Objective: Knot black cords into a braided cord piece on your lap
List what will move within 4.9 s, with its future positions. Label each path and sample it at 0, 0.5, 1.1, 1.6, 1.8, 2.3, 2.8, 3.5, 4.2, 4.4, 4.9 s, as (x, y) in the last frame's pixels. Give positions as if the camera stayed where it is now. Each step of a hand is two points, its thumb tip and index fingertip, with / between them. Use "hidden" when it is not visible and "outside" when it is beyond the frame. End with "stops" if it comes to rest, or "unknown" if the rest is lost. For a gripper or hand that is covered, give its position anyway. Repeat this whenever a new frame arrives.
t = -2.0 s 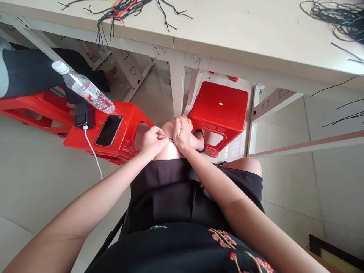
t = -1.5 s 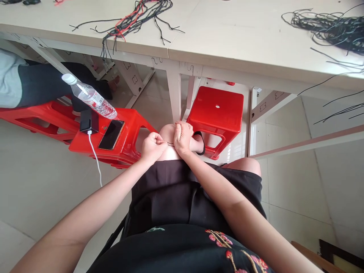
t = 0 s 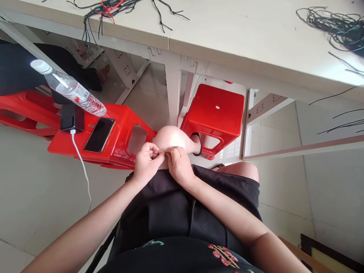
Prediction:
thin black cord piece: (166, 152) (173, 155) (176, 153) (169, 150) (168, 145) (167, 141) (167, 135) (168, 136) (166, 137) (165, 136) (163, 138)
left hand: (165, 153)/(158, 151) (163, 153)/(155, 152) (165, 151)/(157, 150) (166, 151)/(157, 149) (166, 147)/(158, 144) (163, 142)/(156, 138) (162, 136)/(155, 132) (165, 136)/(160, 132) (161, 140)/(159, 134) (160, 138)/(159, 131) (154, 143)/(155, 137)
right hand: (168, 153)/(164, 153) (186, 155)/(183, 154) (192, 155)/(188, 155) (162, 160)/(175, 140) (168, 143)/(178, 130) (170, 126)/(176, 117) (169, 113)/(174, 111) (172, 111)/(176, 111) stops

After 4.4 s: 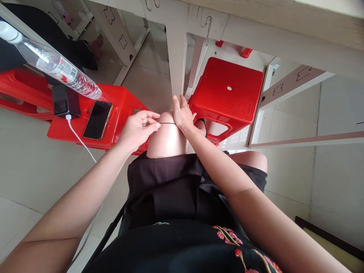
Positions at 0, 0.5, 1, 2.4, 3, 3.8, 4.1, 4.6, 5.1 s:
thin black cord piece: (167, 124) (164, 125) (164, 126) (157, 124) (157, 125) (173, 124) (174, 123) (211, 87) outside
left hand: (161, 126)/(159, 118) (155, 132)/(155, 125) (154, 131)/(153, 126) (141, 119)/(145, 120) (148, 115)/(150, 118) (173, 125)/(170, 118) (170, 125)/(172, 110) (215, 80)/(201, 57) outside
right hand: (175, 95)/(180, 94) (175, 96)/(180, 94) (175, 96)/(180, 95) (175, 99)/(180, 98) (175, 99)/(179, 97) (175, 99)/(178, 98) (176, 99)/(177, 100) (209, 89)/(203, 93) outside

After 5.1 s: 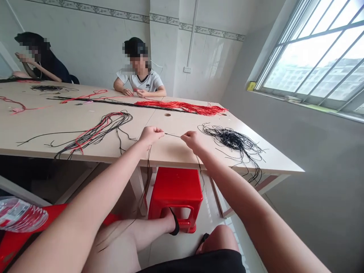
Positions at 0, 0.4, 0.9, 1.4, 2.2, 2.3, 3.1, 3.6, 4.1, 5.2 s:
thin black cord piece: (172, 135) (168, 132) (167, 133) (168, 133) (168, 133) (168, 133) (148, 257) outside outside outside
left hand: (166, 136)/(163, 135) (160, 133)/(160, 131) (159, 135)/(159, 130) (158, 135)/(159, 129) (159, 135)/(159, 129) (159, 135)/(160, 130) (144, 265)/(150, 243) outside outside outside
right hand: (184, 140)/(185, 141) (176, 134)/(178, 132) (176, 135)/(177, 133) (176, 135)/(177, 133) (176, 135)/(178, 132) (176, 134)/(178, 133) (150, 250)/(157, 252) outside outside outside

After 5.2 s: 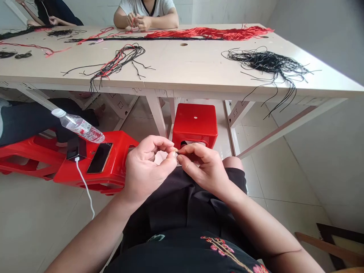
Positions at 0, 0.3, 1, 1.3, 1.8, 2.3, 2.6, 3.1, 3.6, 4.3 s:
thin black cord piece: (177, 154) (181, 153) (190, 151) (188, 152) (189, 156) (190, 160) (189, 158) (188, 155) (190, 154) (199, 151)
left hand: (174, 154)/(172, 148) (174, 154)/(174, 148) (183, 150)/(181, 146) (184, 152)/(183, 146) (186, 157)/(187, 151) (187, 161)/(186, 155) (187, 158)/(185, 153) (185, 155)/(185, 152) (189, 158)/(186, 154) (183, 151)/(177, 143)
right hand: (180, 158)/(179, 157) (187, 152)/(183, 156) (192, 154)/(191, 154) (192, 153)/(187, 154) (194, 157)/(194, 161) (193, 160)/(195, 162) (189, 162)/(194, 161) (193, 159)/(191, 158) (194, 156)/(193, 156) (244, 153)/(245, 153)

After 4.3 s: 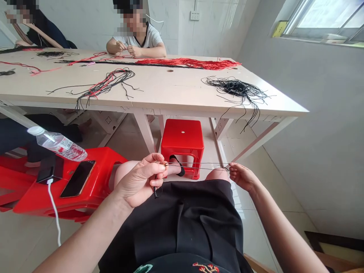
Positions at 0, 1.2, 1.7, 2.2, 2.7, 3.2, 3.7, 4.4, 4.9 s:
thin black cord piece: (185, 166) (191, 172) (186, 178) (186, 179) (180, 174) (179, 174) (180, 174) (181, 175) (185, 176)
left hand: (166, 168)/(161, 161) (190, 175)/(184, 169) (186, 181)/(180, 176) (185, 182)/(179, 177) (176, 171)/(169, 167) (178, 171)/(173, 168) (181, 173)/(176, 170) (183, 176)/(177, 170) (185, 185)/(178, 173)
right hand: (228, 166)/(229, 166) (214, 184)/(212, 185) (183, 199)/(187, 174) (185, 184)/(198, 160) (188, 191)/(186, 188) (185, 187)/(179, 187) (185, 177)/(179, 175) (185, 176)/(182, 180) (188, 167)/(186, 170)

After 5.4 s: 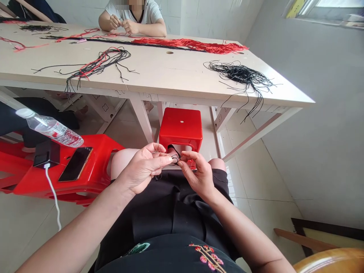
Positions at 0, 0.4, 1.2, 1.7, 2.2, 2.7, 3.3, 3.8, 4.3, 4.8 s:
thin black cord piece: (175, 159) (175, 161) (177, 159) (177, 157) (179, 156) (179, 157) (180, 155) (181, 154) (177, 149) (174, 146)
left hand: (174, 158)/(162, 151) (174, 159)/(163, 153) (176, 155)/(164, 152) (177, 157)/(167, 154) (180, 159)/(169, 156) (180, 160)/(169, 156) (172, 150)/(163, 144) (180, 153)/(168, 145) (176, 147)/(162, 139) (172, 141)/(159, 135)
right hand: (182, 163)/(183, 155) (187, 170)/(183, 170) (180, 161)/(180, 158) (179, 162)/(181, 158) (179, 164)/(180, 159) (178, 164)/(179, 158) (199, 160)/(200, 154) (184, 159)/(185, 149) (189, 154)/(184, 153) (196, 170)/(189, 168)

